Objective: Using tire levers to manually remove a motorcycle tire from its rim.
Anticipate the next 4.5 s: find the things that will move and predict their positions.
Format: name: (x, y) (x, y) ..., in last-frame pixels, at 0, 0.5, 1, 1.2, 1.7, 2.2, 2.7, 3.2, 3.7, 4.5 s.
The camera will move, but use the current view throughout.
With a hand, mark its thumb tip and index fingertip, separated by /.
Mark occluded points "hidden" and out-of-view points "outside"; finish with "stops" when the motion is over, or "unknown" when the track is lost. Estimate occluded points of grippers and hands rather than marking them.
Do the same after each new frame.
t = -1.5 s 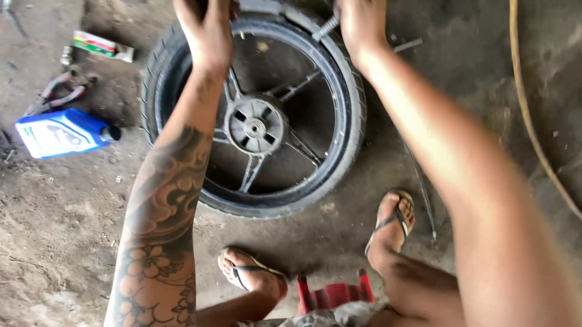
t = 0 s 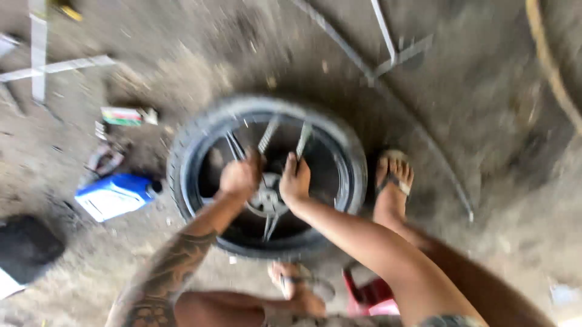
motorcycle wheel with tire: (266, 184) (266, 184) (266, 184) (266, 184) (259, 183) (258, 184) (261, 184) (262, 187) (256, 188) (247, 210)
metal tire lever: (262, 150) (266, 143) (271, 142) (271, 143) (272, 143) (270, 149) (265, 147) (266, 150) (267, 148) (266, 152)
metal tire lever: (300, 150) (326, 172) (373, 158) (365, 153) (354, 140) (352, 135) (347, 120) (348, 131) (351, 124) (331, 154)
left hand: (254, 165)/(252, 155) (262, 158)/(255, 152) (266, 160)/(258, 153) (268, 163)/(263, 149) (274, 165)/(265, 159) (271, 168)/(264, 163) (267, 167)/(262, 165) (269, 169)/(263, 166) (271, 168)/(264, 164) (268, 172)/(261, 166)
right hand: (293, 155)/(288, 161) (323, 177)/(318, 188) (377, 164)/(378, 163) (367, 155)/(367, 155) (369, 150)/(361, 142) (371, 134)/(357, 128) (356, 120)/(365, 113) (349, 137)/(353, 123) (346, 131)/(352, 128) (321, 161)/(336, 154)

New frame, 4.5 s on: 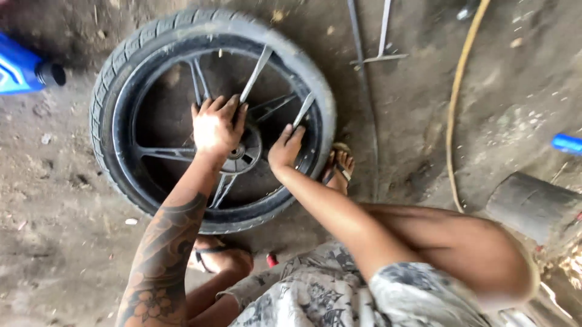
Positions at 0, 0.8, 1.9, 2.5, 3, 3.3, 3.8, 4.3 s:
metal tire lever: (251, 84) (253, 83) (255, 78) (248, 74) (248, 75) (246, 79) (244, 85) (241, 92)
metal tire lever: (298, 120) (362, 135) (350, 138) (365, 122) (346, 136) (303, 136) (350, 151) (351, 157)
right hand: (288, 123)/(301, 123) (371, 142)/(367, 135) (353, 143)/(348, 135) (362, 119)/(347, 121) (337, 127)/(337, 132) (292, 136)/(283, 146) (359, 162)/(344, 141) (366, 168)/(348, 156)

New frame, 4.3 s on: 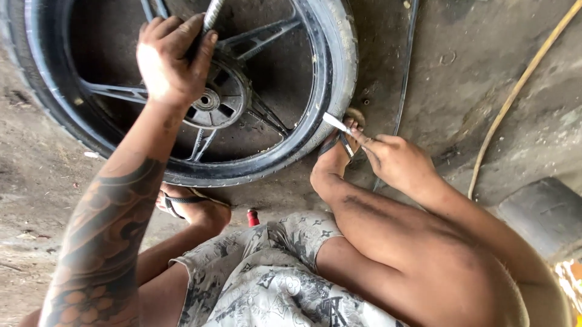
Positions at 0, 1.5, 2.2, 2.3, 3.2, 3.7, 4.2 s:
motorcycle wheel with tire: (195, 77) (194, 79) (207, 97) (208, 108) (211, 107) stops
metal tire lever: (212, 15) (215, 10) (154, 36) (156, 46) (165, 55) (163, 46) (163, 47)
metal tire lever: (355, 134) (360, 133) (356, 83) (362, 121) (366, 129) (361, 124) (320, 126)
left hand: (213, 32)/(206, 20) (215, 31)/(206, 18) (168, 59)/(157, 49) (170, 67)/(162, 54) (174, 63)/(172, 54) (175, 61)/(178, 56) (175, 63)/(181, 59)
right hand: (369, 152)/(351, 132) (357, 130)/(355, 128) (366, 102)/(357, 80) (376, 132)/(371, 114) (373, 138)/(371, 128) (362, 137)/(354, 114) (242, 145)/(256, 149)

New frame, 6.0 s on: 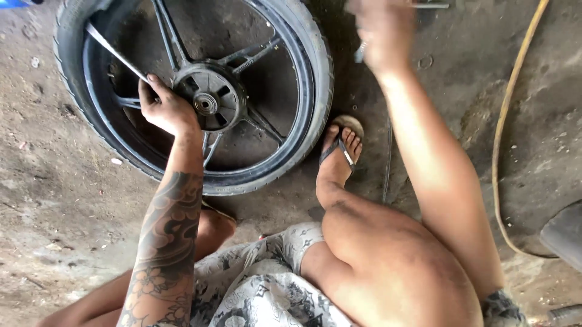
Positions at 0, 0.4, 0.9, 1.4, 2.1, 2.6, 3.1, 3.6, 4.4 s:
metal tire lever: (361, 51) (351, 89) (354, 103) (340, 107) (304, 124) (274, 229) (342, 151) (337, 153) (287, 141)
left hand: (151, 76)/(147, 72) (157, 79)/(117, 75) (159, 81)/(132, 72) (158, 78)/(131, 67) (163, 82)/(131, 70) (169, 83)/(138, 73) (164, 82)/(135, 68) (164, 79)/(136, 65) (199, 74)/(154, 55)
right hand: (389, 0)/(380, 18) (405, 75)/(376, 98) (364, 113)/(356, 99) (366, 117)/(341, 98) (282, 125)/(286, 128) (309, 159)/(307, 188) (347, 157)/(352, 168) (332, 160)/(335, 170) (301, 174)/(298, 170)

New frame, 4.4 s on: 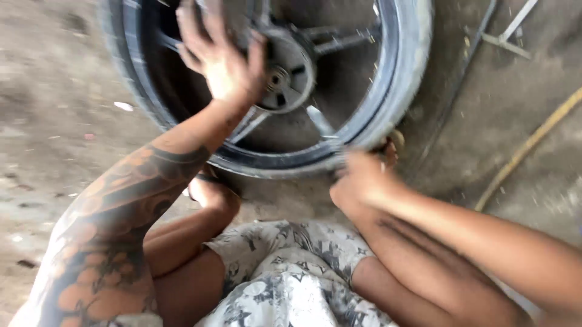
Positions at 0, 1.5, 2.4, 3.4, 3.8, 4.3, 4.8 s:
motorcycle wheel with tire: (270, 65) (268, 17) (275, 20) (273, 29) (283, 10) (286, 10) (286, 19)
metal tire lever: hidden (181, 39) (180, 40) (181, 38) (197, 45) (195, 46) (196, 52)
metal tire lever: (332, 139) (454, 84) (344, 88) (413, 132) (410, 126) (400, 131) (372, 131)
left hand: (261, 38)/outside (284, 83)/(307, 52) (290, 87)/(304, 57) (292, 99)/(310, 51) (306, 78)/(319, 39) stops
right hand: (338, 177)/(335, 172) (467, 95)/(472, 94) (314, 101)/(328, 107) (422, 142)/(420, 145) (418, 138)/(415, 130) (398, 141)/(403, 137) (346, 143)/(342, 139)

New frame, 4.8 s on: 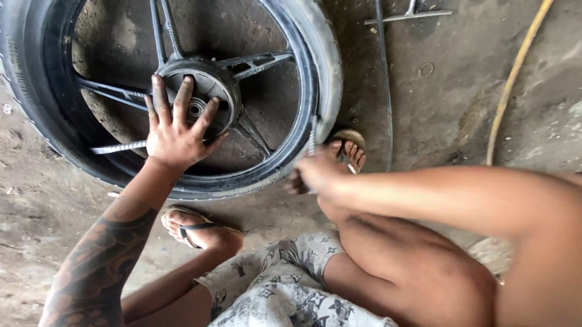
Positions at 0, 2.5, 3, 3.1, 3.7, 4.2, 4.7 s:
motorcycle wheel with tire: (186, 93) (197, 101) (201, 91) (202, 89) (189, 84) (175, 90) (179, 86)
metal tire lever: (127, 146) (116, 161) (109, 150) (109, 150) hidden hidden hidden
metal tire lever: (312, 147) (235, 109) (258, 85) (264, 79) (310, 31) (357, 119) (356, 144)
left hand: (227, 129)/(218, 97) (213, 143)/(198, 104) (209, 139)/(211, 106) (212, 140)/(212, 102) (230, 131)/(215, 90) (235, 114)/(203, 84) (232, 115)/(202, 87)
right hand: (290, 167)/(287, 164) (243, 120)/(227, 104) unknown

